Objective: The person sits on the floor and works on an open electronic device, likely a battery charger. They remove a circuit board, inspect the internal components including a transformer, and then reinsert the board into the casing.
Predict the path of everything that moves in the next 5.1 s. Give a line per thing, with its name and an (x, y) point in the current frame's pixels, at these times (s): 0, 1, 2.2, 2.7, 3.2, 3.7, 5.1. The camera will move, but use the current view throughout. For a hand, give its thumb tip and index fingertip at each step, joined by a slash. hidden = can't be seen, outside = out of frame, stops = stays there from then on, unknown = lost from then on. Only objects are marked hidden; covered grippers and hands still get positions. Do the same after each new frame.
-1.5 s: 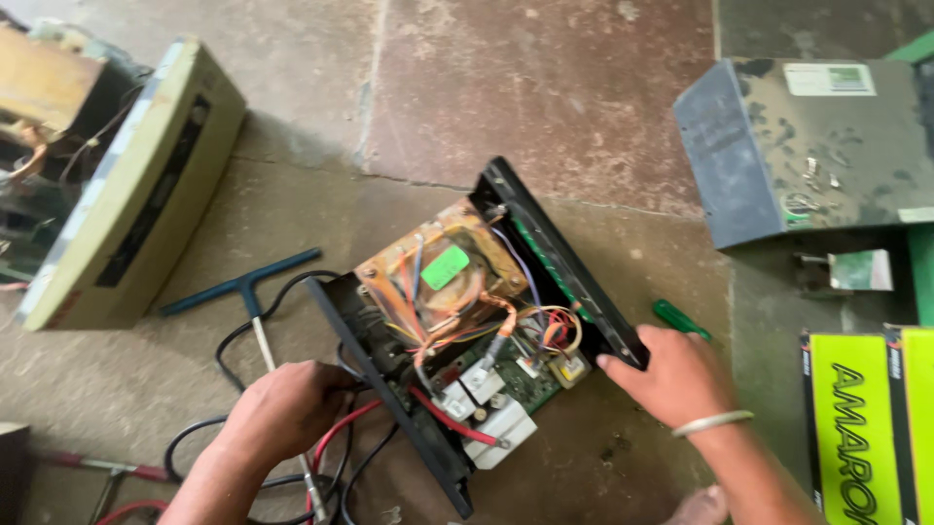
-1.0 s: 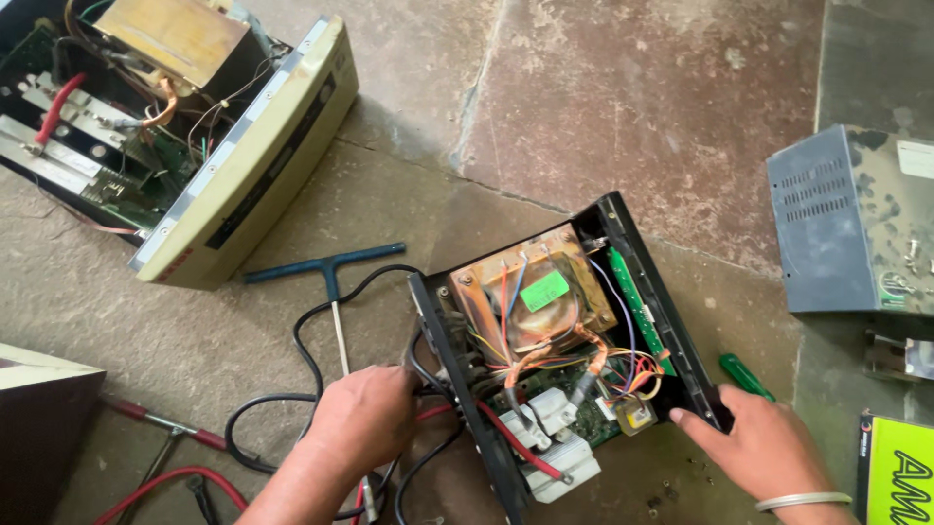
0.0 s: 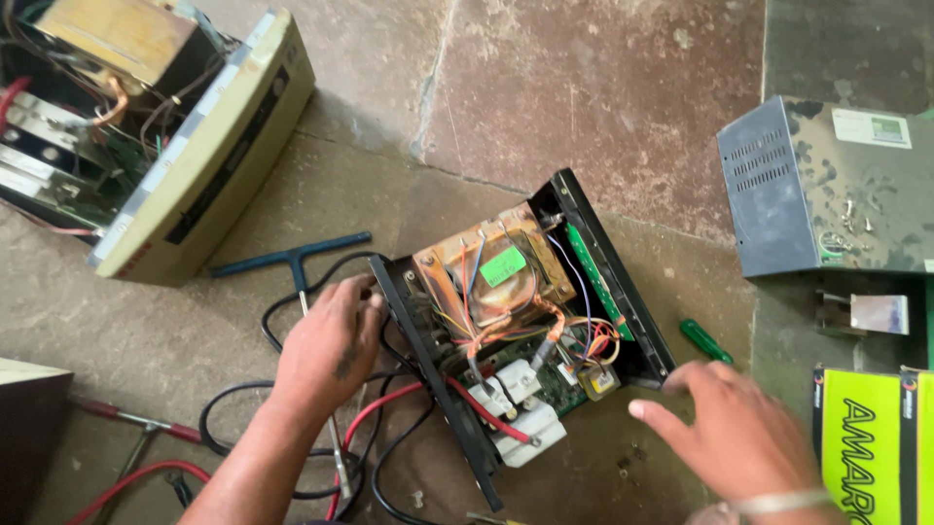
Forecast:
open black inverter casing with transformer: (518, 332) (518, 332) (488, 329) (494, 322) (491, 322) (485, 313) (495, 333)
green circuit board with silver heat sinks: (533, 401) (525, 406) (576, 479) outside (782, 469) (780, 457) (780, 457)
left hand: (376, 305)/(366, 282) (437, 399)/(372, 360) (384, 371)/(382, 357) (389, 363)/(389, 351) (413, 373)/(400, 357) (386, 354)/(386, 361) (389, 274)/(401, 283)
right hand: (631, 413)/(668, 385) (509, 483)/(552, 424) outside/(599, 442) outside outside/(800, 465) (770, 426)/(773, 387) (716, 343)/(646, 345)

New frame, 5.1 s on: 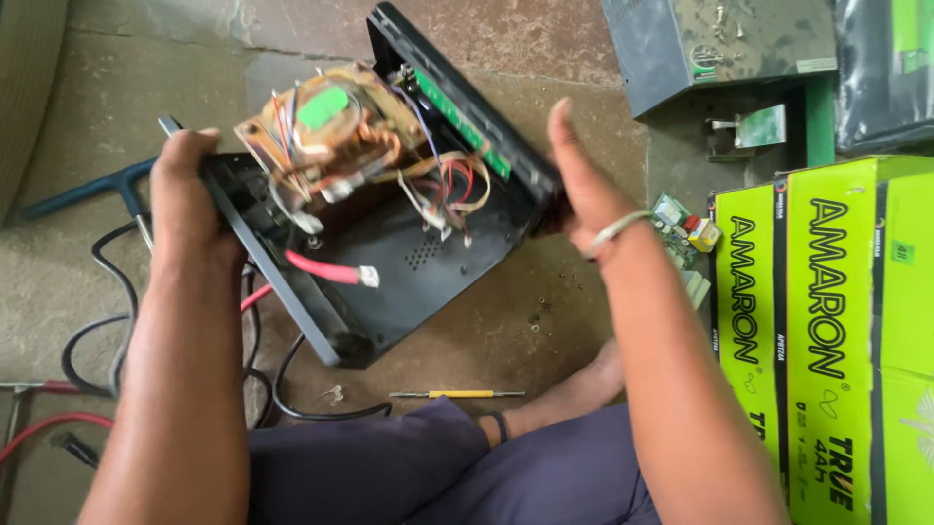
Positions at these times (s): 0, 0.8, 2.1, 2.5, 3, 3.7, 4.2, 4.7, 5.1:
open black inverter casing with transformer: (365, 190) (326, 131) (333, 164) (350, 185) (351, 202) (387, 160) (410, 95) (424, 116) (399, 141)
left hand: (207, 134)/(229, 144) (127, 87)/(183, 116) (139, 81)/(216, 126) (177, 96)/(220, 140) (209, 137)/(232, 148) (157, 157)/(192, 143) (59, 175)/(94, 136) (56, 129)/(107, 82) (26, 111)/(68, 59)
right hand: (547, 123)/(505, 158) (482, 123)/(516, 42) (549, 98)/(507, 149) (529, 105)/(495, 168) (479, 170)/(456, 180) (638, 175)/(601, 23) (527, 158)/(526, 43) (504, 206)/(504, 109) (511, 233)/(525, 159)

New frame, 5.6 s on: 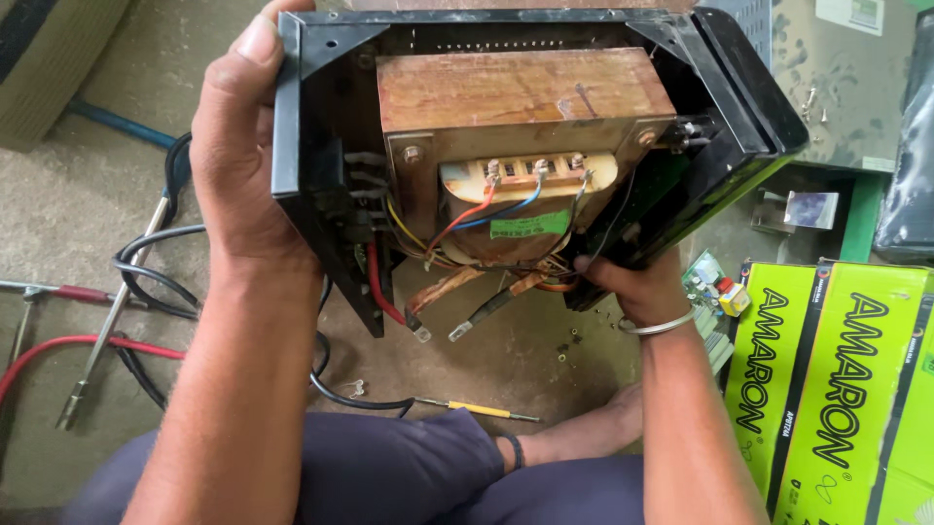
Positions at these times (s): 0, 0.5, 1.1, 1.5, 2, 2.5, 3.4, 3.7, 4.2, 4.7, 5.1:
open black inverter casing with transformer: (511, 168) (511, 167) (509, 191) (514, 208) (513, 211) (518, 210) (490, 223) (491, 246) (487, 232) (487, 222) (462, 220)
left hand: (248, 44)/(314, 18) (265, 29)/(314, 29) (385, 160)/(350, 35) (389, 188)/(355, 51) (384, 204)/(345, 63) (389, 203)/(347, 57) (364, 185)/(335, 53) (386, 279)/(328, 111) (305, 216)/(337, 117) (429, 314)/(335, 108) (369, 198)/(346, 99)
right hand: (582, 268)/(609, 201) (568, 256)/(580, 214) (521, 336)/(527, 333) (405, 285)/(395, 249) (396, 280)/(394, 243) (386, 274)/(397, 239) (718, 217)/(680, 189) (718, 214)/(657, 161) (672, 205)/(611, 169) (630, 232)/(591, 190) (551, 237)/(545, 192)

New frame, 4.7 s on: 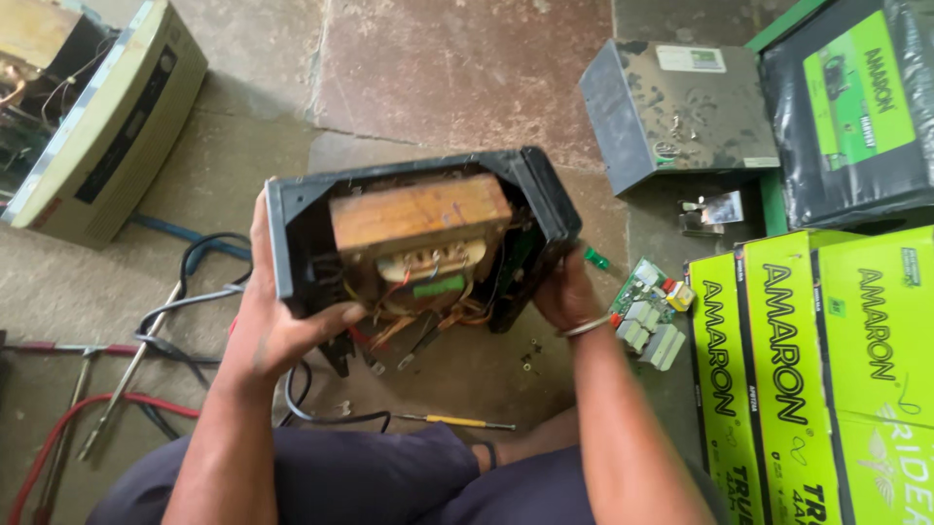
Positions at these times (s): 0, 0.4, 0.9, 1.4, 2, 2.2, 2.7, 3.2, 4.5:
open black inverter casing with transformer: (420, 255) (403, 258) (414, 290) (400, 220) (389, 158) (389, 161) (419, 282) (421, 280) (388, 219)
left hand: (359, 316)/(283, 186) (317, 245)/(301, 183) (303, 225)/(327, 242) (235, 155)/(289, 173) (246, 172)/(238, 122) (271, 198)/(243, 127) (274, 203)/(314, 233) (294, 214)/(326, 243) (246, 239)/(218, 133)
right hand: (553, 250)/(522, 225) (485, 264)/(481, 232) (523, 241)/(494, 247) (566, 163)/(500, 165) (542, 177)/(537, 139) (563, 179)/(544, 158) (531, 230)/(487, 228) (535, 200)/(477, 209) (513, 287)/(521, 191)

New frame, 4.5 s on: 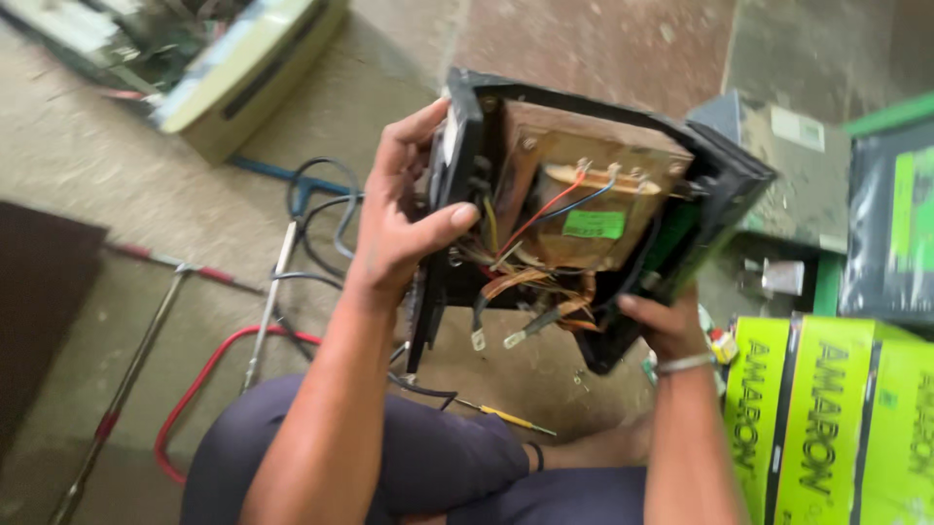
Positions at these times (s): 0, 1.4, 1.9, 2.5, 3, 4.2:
open black inverter casing with transformer: (569, 226) (536, 239) (535, 233) (533, 276) stops
left hand: (464, 215)/(441, 107) (472, 190)/(453, 130) (492, 166)/(475, 128) outside/(377, 505) outside (553, 473)/(540, 441)
right hand: (626, 309)/(649, 222) (600, 245)/(609, 198) (590, 235)/(604, 205) (539, 277)/(546, 278) (451, 364)/(445, 350) (552, 459)/(540, 406)

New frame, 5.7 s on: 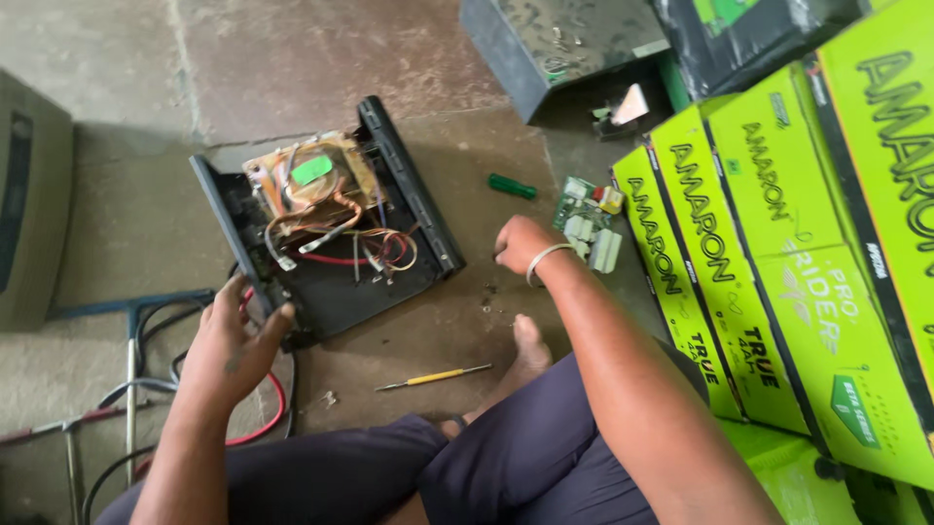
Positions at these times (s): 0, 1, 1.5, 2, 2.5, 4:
open black inverter casing with transformer: (328, 226) (330, 233) (337, 252) (332, 237) (324, 239) (324, 239)
green circuit board with silver heat sinks: (588, 226) (581, 234) (575, 218) (433, 441) (395, 414) (398, 278)
left hand: (288, 318)/(239, 282) (285, 302)/(263, 335) (268, 288)/(249, 290) (358, 261)/(359, 277) (337, 234)/(358, 227) (301, 205)/(342, 207)
right hand: (498, 263)/(496, 255) (578, 269)/(579, 201) (563, 243)/(579, 185) (473, 475)/(416, 366) (438, 460)/(386, 382) (318, 295)/(355, 245)

